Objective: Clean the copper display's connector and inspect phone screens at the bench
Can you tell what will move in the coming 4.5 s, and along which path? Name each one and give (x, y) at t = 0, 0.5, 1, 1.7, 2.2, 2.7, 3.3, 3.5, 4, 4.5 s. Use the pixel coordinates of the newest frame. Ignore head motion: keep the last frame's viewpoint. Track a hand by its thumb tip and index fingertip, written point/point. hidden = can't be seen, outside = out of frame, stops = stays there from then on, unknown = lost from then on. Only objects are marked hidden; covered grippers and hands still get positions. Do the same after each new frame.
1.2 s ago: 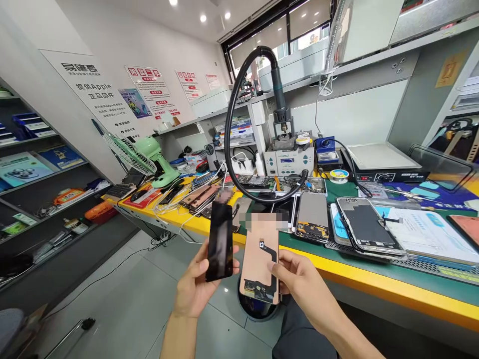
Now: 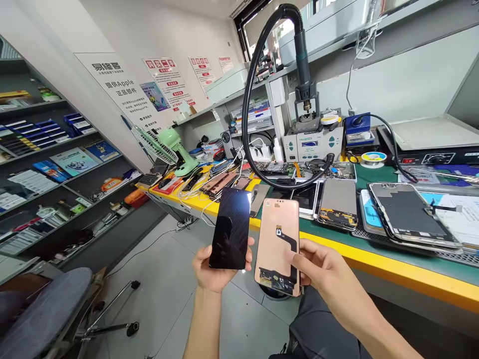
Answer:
phone screen with black front, copper back and straight flex cable: (231, 229) (228, 232) (216, 228) (220, 234) (228, 220) (231, 220) (237, 238) (246, 244) (257, 250) (268, 252)
copper-backed display with bent flex cable: (278, 246) (279, 244) (249, 255) (290, 228) (297, 237) (287, 242) (279, 249) (276, 250) (278, 254) (287, 258)
left hand: (212, 244)/(241, 231) (207, 251)/(238, 237) (196, 252)/(209, 237) (219, 251)/(233, 227) (237, 239)/(221, 218) (237, 243)/(235, 229) (236, 247)/(231, 231) (243, 253)/(238, 239) (256, 257)/(248, 247) (269, 260)/(258, 247)
right hand: (286, 246)/(273, 248) (287, 254)/(277, 260) (293, 273)/(270, 250) (300, 236)/(290, 242) (305, 247)/(293, 245) (295, 246)/(289, 258) (285, 252)/(279, 262) (280, 254)/(273, 261) (278, 257)/(271, 267) (282, 261)/(278, 277)

